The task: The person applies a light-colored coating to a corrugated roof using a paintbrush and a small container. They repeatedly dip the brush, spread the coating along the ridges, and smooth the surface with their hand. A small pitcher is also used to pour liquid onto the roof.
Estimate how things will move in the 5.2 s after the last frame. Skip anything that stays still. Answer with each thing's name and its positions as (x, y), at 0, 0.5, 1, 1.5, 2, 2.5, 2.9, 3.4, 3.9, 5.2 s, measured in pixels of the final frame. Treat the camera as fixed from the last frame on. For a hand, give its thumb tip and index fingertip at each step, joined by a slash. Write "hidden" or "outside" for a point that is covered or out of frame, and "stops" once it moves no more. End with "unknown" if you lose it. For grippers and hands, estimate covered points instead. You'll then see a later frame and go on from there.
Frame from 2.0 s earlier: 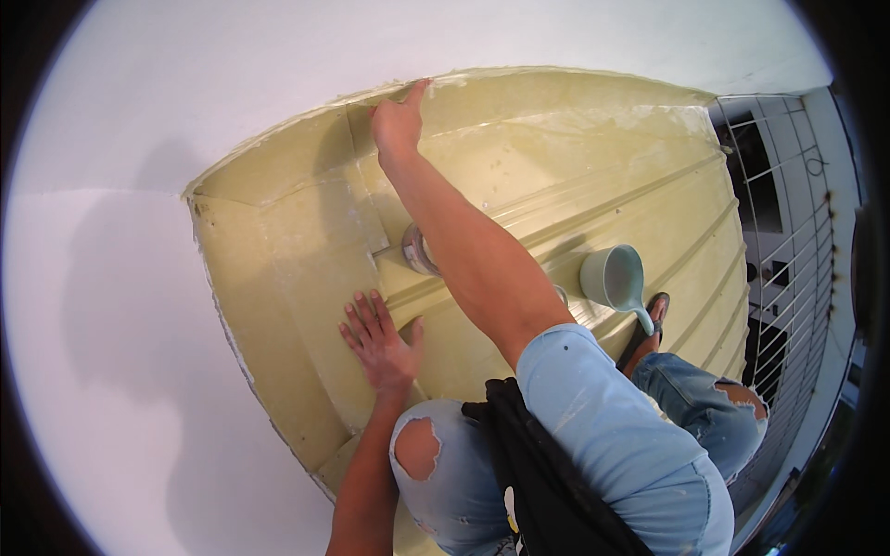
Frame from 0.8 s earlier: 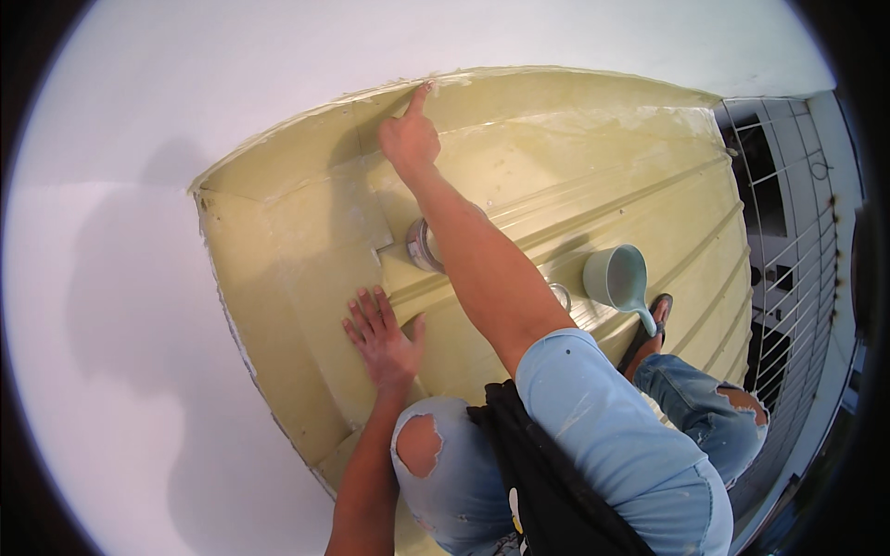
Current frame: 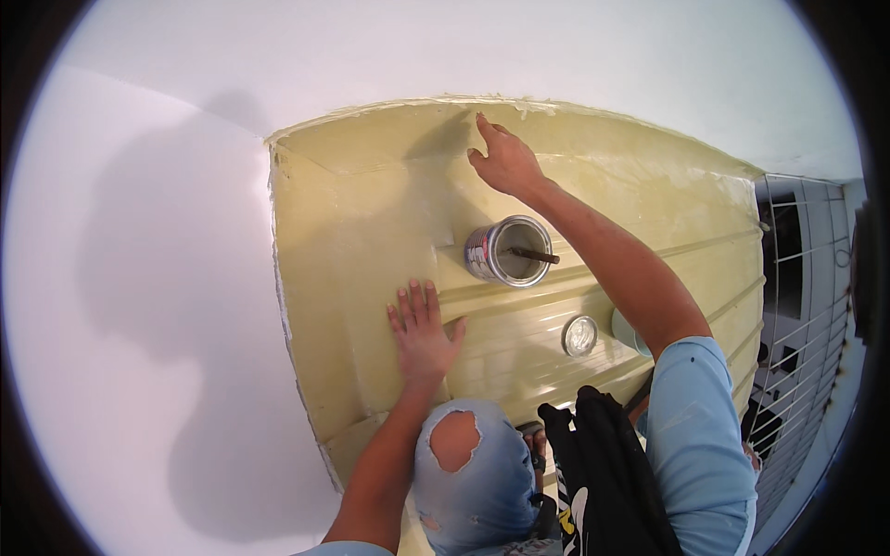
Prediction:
right hand: (474, 152)/(484, 113) (413, 136)/(362, 122) (466, 110)/(402, 101) (535, 114)/(478, 101) (572, 128)/(523, 106) (565, 143)/(529, 119) (573, 138)/(534, 109) (669, 232)/(671, 231) (625, 311)/(624, 313) (615, 314)/(616, 308)

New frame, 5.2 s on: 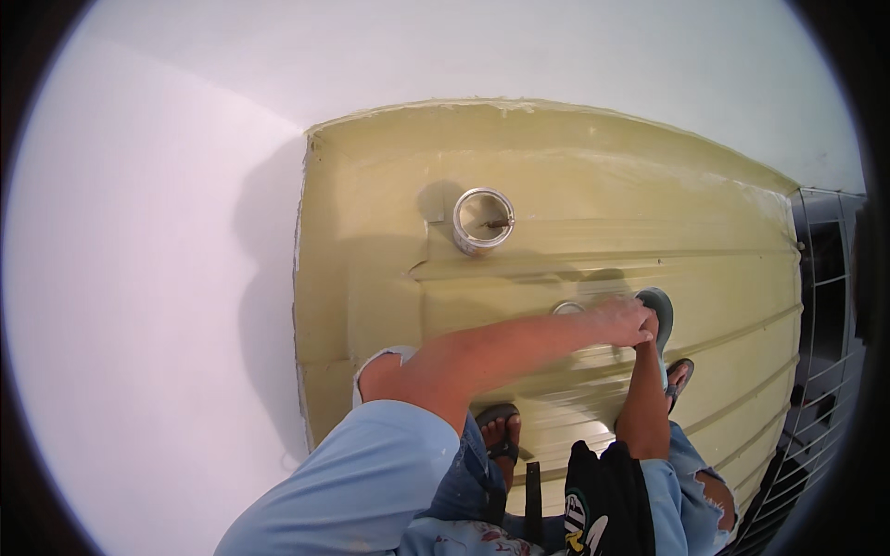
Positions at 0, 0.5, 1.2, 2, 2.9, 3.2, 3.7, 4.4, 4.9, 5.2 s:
light blue plastic water dipper: (651, 318) (651, 318) (651, 318) (651, 318) (651, 318) (651, 318) (649, 319) (664, 330) stops
left hand: (651, 337)/(642, 317) (642, 326)/(641, 307) (438, 328)/(428, 305) (419, 391)/(411, 377) (357, 413)/(356, 401) (395, 346)/(396, 330) (640, 310)/(629, 293) (670, 309)/(659, 321) (675, 312)/(664, 329) (677, 315)/(669, 332)
right hand: (620, 317)/(623, 312) (630, 303)/(627, 309) (635, 321)/(634, 316) (653, 331)/(647, 323) (648, 338)/(647, 321) (628, 314)/(629, 313) (628, 306)/(633, 309) (662, 311)/(663, 314) (665, 316)/(675, 317) (666, 322)/(682, 320)

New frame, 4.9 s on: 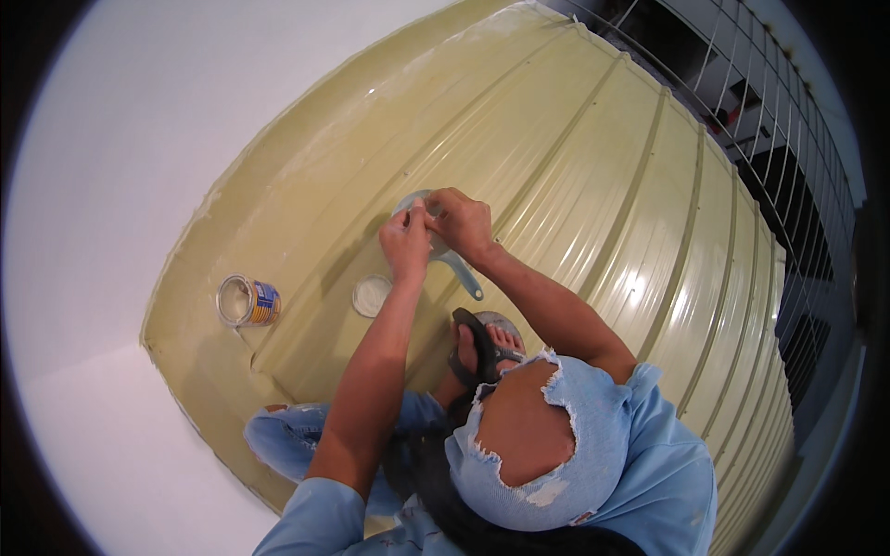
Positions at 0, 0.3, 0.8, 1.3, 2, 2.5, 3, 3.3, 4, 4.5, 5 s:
left hand: (418, 201)/(430, 222) (419, 203)/(432, 220) (408, 210)/(428, 216) (414, 236)/(403, 223) (427, 215)/(412, 198) (425, 191)/(431, 193) (407, 195)/(399, 191) (408, 234)/(376, 206) (434, 189)/(439, 171) (390, 167)/(425, 195) (365, 156)/(410, 221)
right hand: (421, 212)/(432, 202) (422, 216)/(432, 199) (426, 225)/(433, 190) (418, 238)/(422, 233) (472, 173)/(422, 194) (482, 184)/(432, 179) (467, 188)/(440, 187) (455, 206)/(454, 195) (465, 198)/(420, 174) (430, 224)/(408, 201) (426, 266)/(436, 236)

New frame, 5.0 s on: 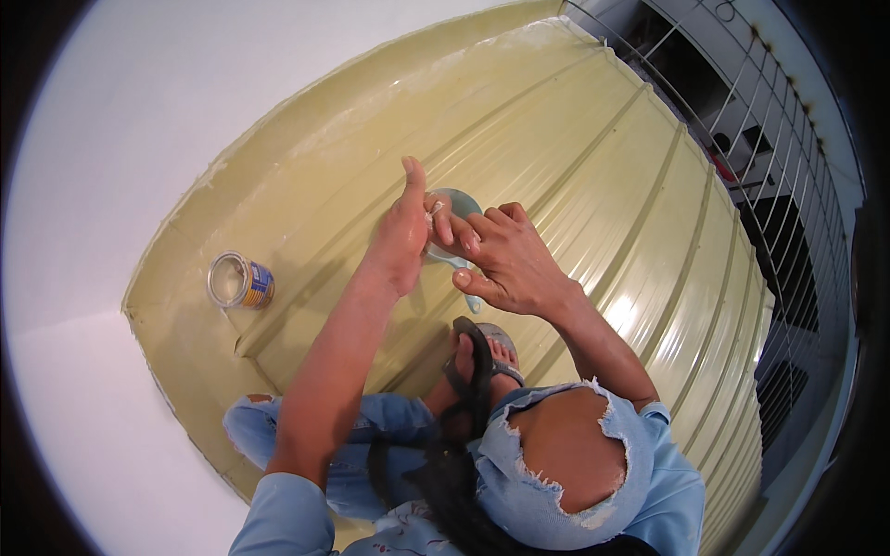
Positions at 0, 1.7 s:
left hand: (401, 151)/(438, 228) (433, 244)/(432, 250)
right hand: (447, 277)/(458, 246) (525, 257)/(474, 250)

